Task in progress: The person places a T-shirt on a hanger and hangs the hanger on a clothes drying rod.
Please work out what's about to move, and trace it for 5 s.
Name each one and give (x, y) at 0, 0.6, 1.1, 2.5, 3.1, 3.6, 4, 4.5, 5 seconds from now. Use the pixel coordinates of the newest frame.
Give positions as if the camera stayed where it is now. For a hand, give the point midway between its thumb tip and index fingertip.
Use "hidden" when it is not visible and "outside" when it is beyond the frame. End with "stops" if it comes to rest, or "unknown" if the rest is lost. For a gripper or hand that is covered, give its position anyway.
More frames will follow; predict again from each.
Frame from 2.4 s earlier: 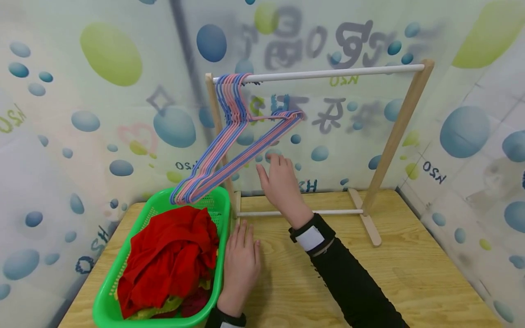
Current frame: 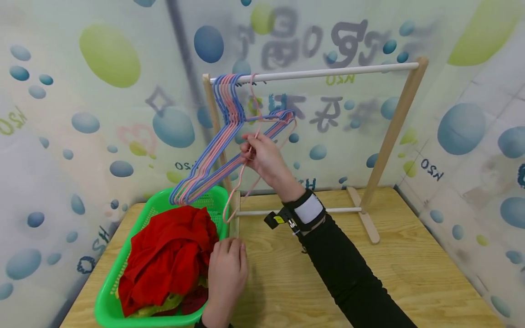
pink clothes hanger: (258, 146) (275, 145) (290, 160) (323, 207) (334, 202) (341, 206) (343, 216) (342, 225) (345, 234)
left hand: (249, 244) (252, 246) (252, 246) (244, 247) (239, 248) (238, 248) (236, 249) (231, 249) (220, 247)
right hand: (253, 136) (270, 129) (286, 153) (326, 207) (339, 206) (351, 209) (352, 218) (352, 227) (357, 235)

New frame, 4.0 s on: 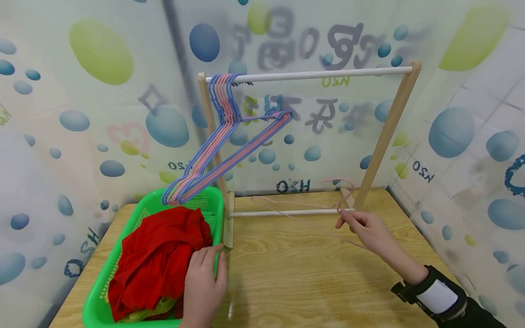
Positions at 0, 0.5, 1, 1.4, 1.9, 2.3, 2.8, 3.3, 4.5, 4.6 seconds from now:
pink clothes hanger: (338, 217) (337, 226) (339, 235) (340, 241) (337, 245) (337, 246) (337, 249) (336, 251) (340, 249) (344, 247)
red T-shirt: (159, 258) (159, 258) (159, 258) (159, 258) (159, 258) (159, 258) (159, 258) (167, 258) (174, 264) (182, 265)
left hand: (231, 251) (226, 250) (215, 249) (191, 251) (149, 244) (140, 236) (157, 248) (156, 258) (156, 275) (161, 275)
right hand: (346, 219) (347, 228) (352, 236) (355, 239) (352, 245) (352, 246) (353, 249) (352, 250) (356, 248) (359, 246)

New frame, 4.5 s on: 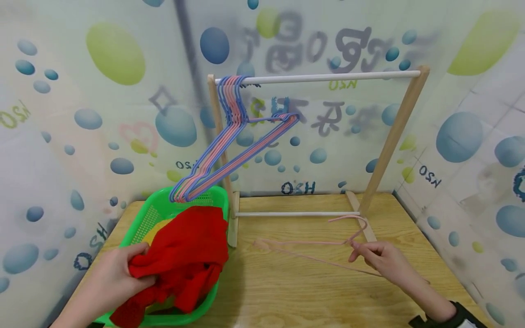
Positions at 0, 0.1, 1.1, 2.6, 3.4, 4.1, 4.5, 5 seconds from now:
pink clothes hanger: (344, 251) (348, 249) (377, 241) (385, 244) (390, 246) (380, 243) stops
red T-shirt: (182, 258) (190, 259) (271, 251) (260, 271) (260, 263) stops
left hand: (163, 270) (167, 270) (253, 243) (256, 224) (252, 206) (254, 204) (255, 204) (261, 206)
right hand: (360, 251) (363, 248) (393, 241) (400, 245) (405, 245) (397, 243) stops

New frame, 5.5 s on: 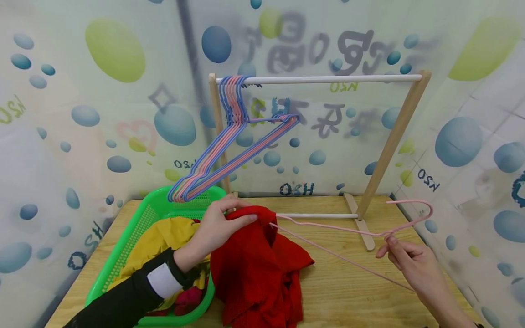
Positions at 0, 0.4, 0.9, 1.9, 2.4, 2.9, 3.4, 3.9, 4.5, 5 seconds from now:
pink clothes hanger: (376, 246) (372, 247) (365, 247) (367, 246) (371, 243) (366, 245) (360, 245) (364, 242) (363, 241) (360, 240)
left hand: (262, 214) (265, 213) (266, 218) (261, 211) (261, 212) (266, 216) (273, 221) (269, 222) (274, 225) (276, 229)
right hand: (389, 247) (386, 247) (380, 248) (381, 247) (384, 243) (379, 243) (374, 244) (378, 242) stops

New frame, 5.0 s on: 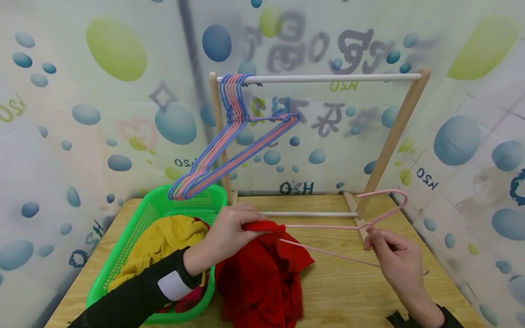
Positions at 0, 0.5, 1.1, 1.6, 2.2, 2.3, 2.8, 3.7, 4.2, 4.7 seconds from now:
pink clothes hanger: (359, 238) (353, 233) (348, 229) (342, 230) (334, 230) (333, 229) (327, 229) (318, 230) (315, 230) (311, 230)
left hand: (276, 227) (278, 226) (280, 225) (284, 226) (285, 226) (285, 227) (287, 229) (292, 231) (295, 232) (296, 233)
right hand: (375, 237) (367, 234) (363, 229) (357, 230) (348, 231) (347, 231) (341, 231) (333, 231) (329, 232) (325, 234)

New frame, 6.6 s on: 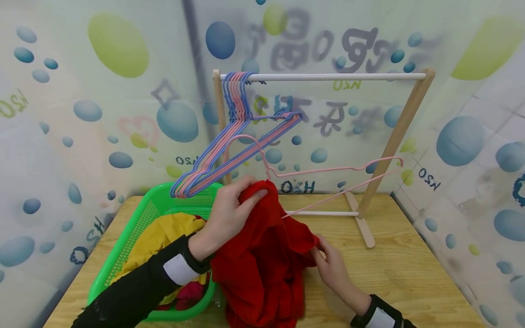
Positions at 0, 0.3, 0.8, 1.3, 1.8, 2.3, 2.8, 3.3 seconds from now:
pink clothes hanger: (283, 179) (278, 178) (266, 176) (268, 188) (265, 189) (270, 194) (279, 201) (287, 205)
red T-shirt: (262, 257) (269, 254) (291, 247) (300, 247) (304, 247) (313, 248) (317, 251) (317, 255)
left hand: (272, 190) (268, 190) (263, 191) (260, 201) (257, 203) (264, 207) (272, 214) (281, 217)
right hand: (315, 241) (331, 228) (369, 204) (385, 195) (397, 195) (412, 192) (412, 200) (411, 208)

